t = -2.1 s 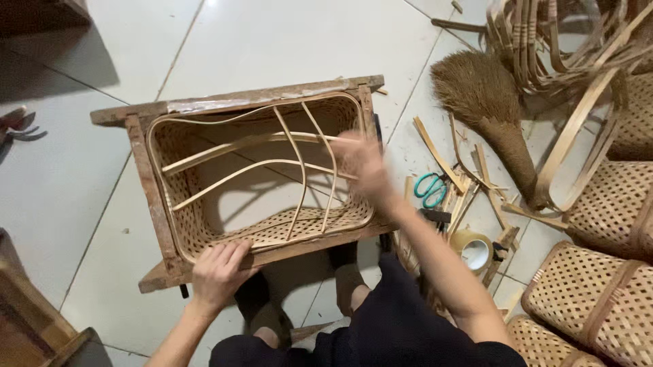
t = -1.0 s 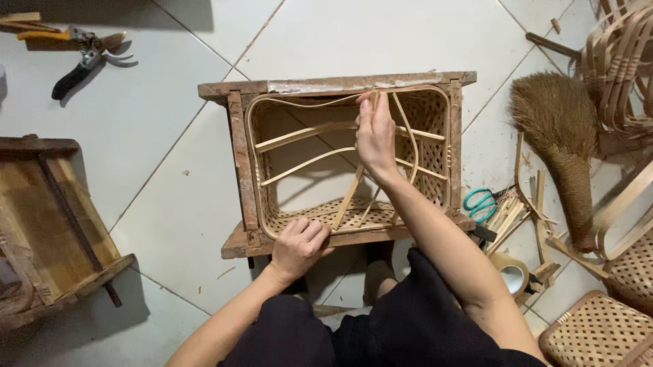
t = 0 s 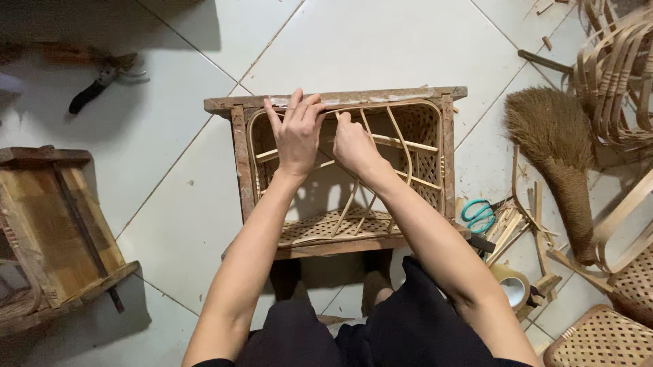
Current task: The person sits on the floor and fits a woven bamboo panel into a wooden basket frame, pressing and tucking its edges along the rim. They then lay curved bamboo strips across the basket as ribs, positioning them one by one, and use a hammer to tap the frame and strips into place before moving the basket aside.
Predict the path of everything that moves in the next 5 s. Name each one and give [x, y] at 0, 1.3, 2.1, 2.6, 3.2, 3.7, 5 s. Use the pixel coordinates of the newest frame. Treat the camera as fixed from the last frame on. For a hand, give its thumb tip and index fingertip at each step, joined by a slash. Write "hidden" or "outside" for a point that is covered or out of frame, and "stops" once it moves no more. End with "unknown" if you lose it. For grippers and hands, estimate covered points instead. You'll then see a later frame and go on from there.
wooden frame with woven basket: [345, 173] [348, 173] [344, 173] [331, 175] [345, 178] [349, 174] [351, 174]
bamboo strip: hidden hidden hidden hidden [539, 168] [331, 193] [337, 196]
left hand: [321, 114]/[320, 107] [294, 115]/[294, 110] [308, 261]/[307, 236] [297, 245]/[298, 219] [297, 119]/[296, 112] [307, 116]/[303, 110] [305, 114]/[303, 108]
right hand: [338, 129]/[343, 121] [310, 110]/[297, 80] [326, 253]/[318, 232] [389, 189]/[378, 183] [524, 116]/[527, 106] [330, 107]/[326, 106] [319, 131]/[323, 124]

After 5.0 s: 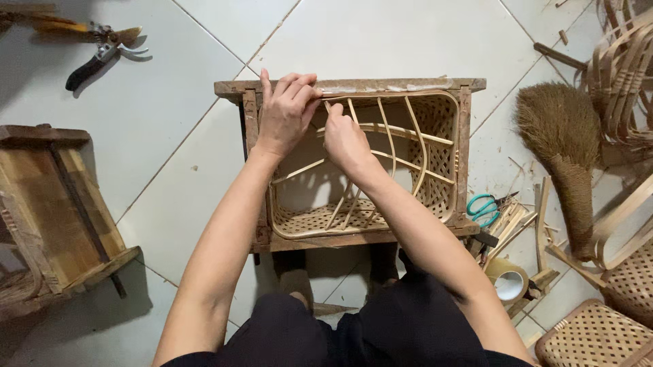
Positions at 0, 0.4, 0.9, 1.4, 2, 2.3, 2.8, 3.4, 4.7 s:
wooden frame with woven basket: [359, 165] [354, 165] [323, 173] [343, 163] [360, 157] [363, 155] [359, 158] [352, 166] [346, 160]
bamboo strip: [348, 188] [338, 196] [347, 168] stops
hammer: [481, 244] [481, 244] [481, 244] [505, 247] [302, 113] [298, 101] [379, 109] [489, 129] [454, 257]
left hand: [317, 101]/[315, 95] [314, 103]/[315, 99] [233, 138]/[236, 125] [262, 208]/[235, 173] [275, 203]/[252, 167] [277, 203]/[253, 167] [275, 205]/[252, 170] [268, 210]/[246, 178] [269, 224]/[247, 186]
right hand: [331, 119]/[334, 113] [327, 112]/[333, 107] [496, 211]/[494, 206] [478, 243]/[492, 236] [337, 140]/[328, 108] [346, 130]/[334, 99] [404, 144]/[401, 108] [473, 163]/[491, 133] [460, 282]/[467, 262]

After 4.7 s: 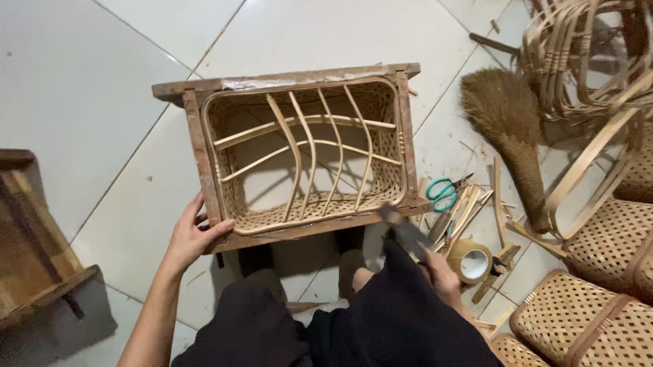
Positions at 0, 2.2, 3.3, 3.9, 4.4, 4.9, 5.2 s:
wooden frame with woven basket: [304, 155] [298, 154] [313, 148] [309, 156] [302, 160] [307, 142] [228, 144]
hammer: [408, 234] hidden [292, 88] [406, 93] [436, 168] [425, 152] [353, 132]
left hand: [231, 224]/[207, 189] [255, 195]/[258, 182] [231, 204]/[207, 178] [225, 211]/[203, 186] [223, 203]/[196, 177] [232, 173]/[198, 139] [150, 191]/[114, 157]
right hand: [424, 263]/[427, 241] [267, 265]/[252, 252] [333, 120]/[324, 87] [413, 132]/[422, 102] [433, 200]/[447, 176] [432, 165]/[430, 149] [372, 154]/[368, 135]

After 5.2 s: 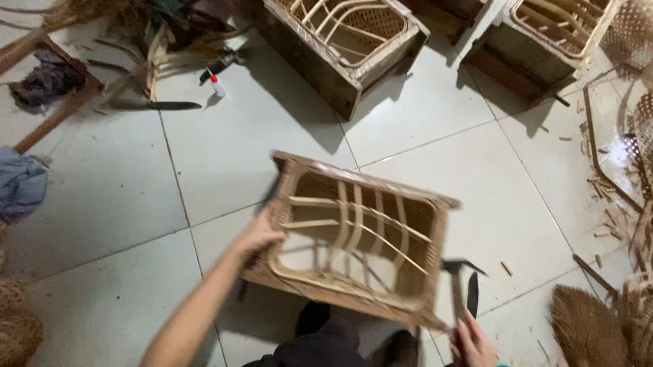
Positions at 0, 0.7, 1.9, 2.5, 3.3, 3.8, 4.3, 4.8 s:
wooden frame with woven basket: [352, 240] [287, 209] [299, 201] [247, 169] [201, 160] stops
hammer: [457, 293] [398, 267] [465, 293] [437, 314] [427, 335] [414, 335] [477, 284] [589, 107]
left hand: [286, 238]/[278, 203] [306, 240]/[298, 211] [393, 280]/[387, 271] [334, 247]/[332, 243] [320, 282]/[315, 282] [368, 251]/[368, 238] [388, 180]/[396, 158] [365, 217]/[386, 184]
right hand: [455, 318]/[456, 299] [403, 301]/[413, 275] [452, 314]/[468, 300] [427, 323]/[443, 304] [411, 349]/[418, 335] [424, 358]/[422, 357] [479, 317]/[466, 322] [560, 135]/[548, 152]

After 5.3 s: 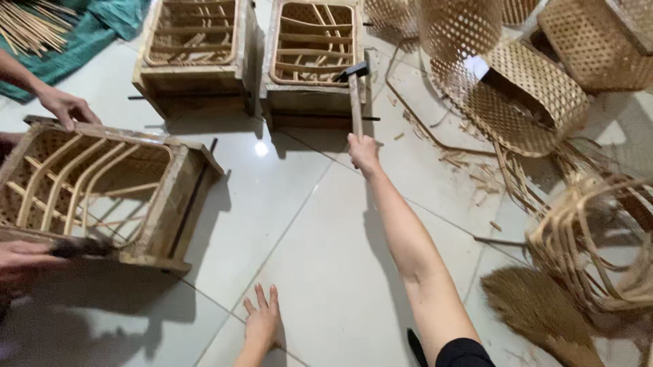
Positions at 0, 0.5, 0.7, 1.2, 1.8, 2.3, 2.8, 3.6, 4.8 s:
hammer: [355, 100] [396, 260] [413, 337] outside outside hidden hidden hidden hidden
wooden frame with woven basket: [314, 56] [348, 165] [354, 223] [334, 270] [351, 269] [359, 294] [358, 353] [318, 317] [362, 358]
bunch of bamboo strips: [314, 44] [314, 44] [314, 44] [314, 44] [314, 44] [314, 44] [314, 44] [314, 44] outside
left hand: [276, 329]/[272, 278] [322, 269]/[316, 235] [347, 321]/[348, 287] outside/[350, 363] outside/[361, 353] outside outside [224, 339]/[178, 309] outside
right hand: [345, 127]/[347, 143] [400, 326]/[403, 334] outside outside outside outside outside outside outside

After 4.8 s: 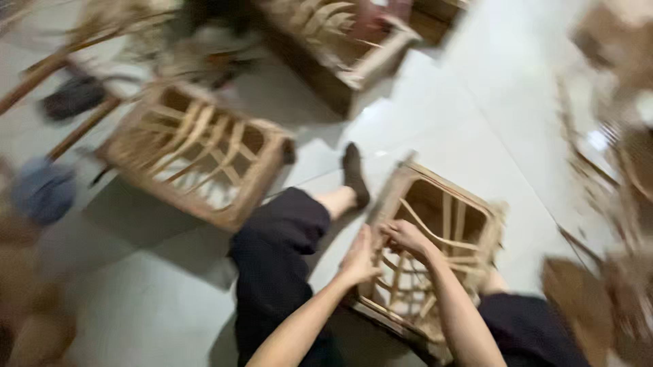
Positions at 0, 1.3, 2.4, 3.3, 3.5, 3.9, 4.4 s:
wooden frame with woven basket: [428, 255] [417, 271] [429, 260] stops
bunch of bamboo strips: [428, 255] [514, 268] [464, 263] [447, 244] [423, 239] [345, 183] [342, 189]
left hand: [385, 268]/[371, 223] [381, 244]/[371, 219] [387, 235]/[374, 210] [462, 262]/[472, 272] [441, 240]/[450, 249] [373, 193]/[375, 187] [359, 184]/[358, 185]
right hand: [379, 223]/[379, 236] [457, 205]/[464, 218] [438, 201]/[452, 207] [456, 193]/[438, 191] [416, 178]/[401, 188] [376, 209]/[372, 175] [375, 221]/[377, 188]

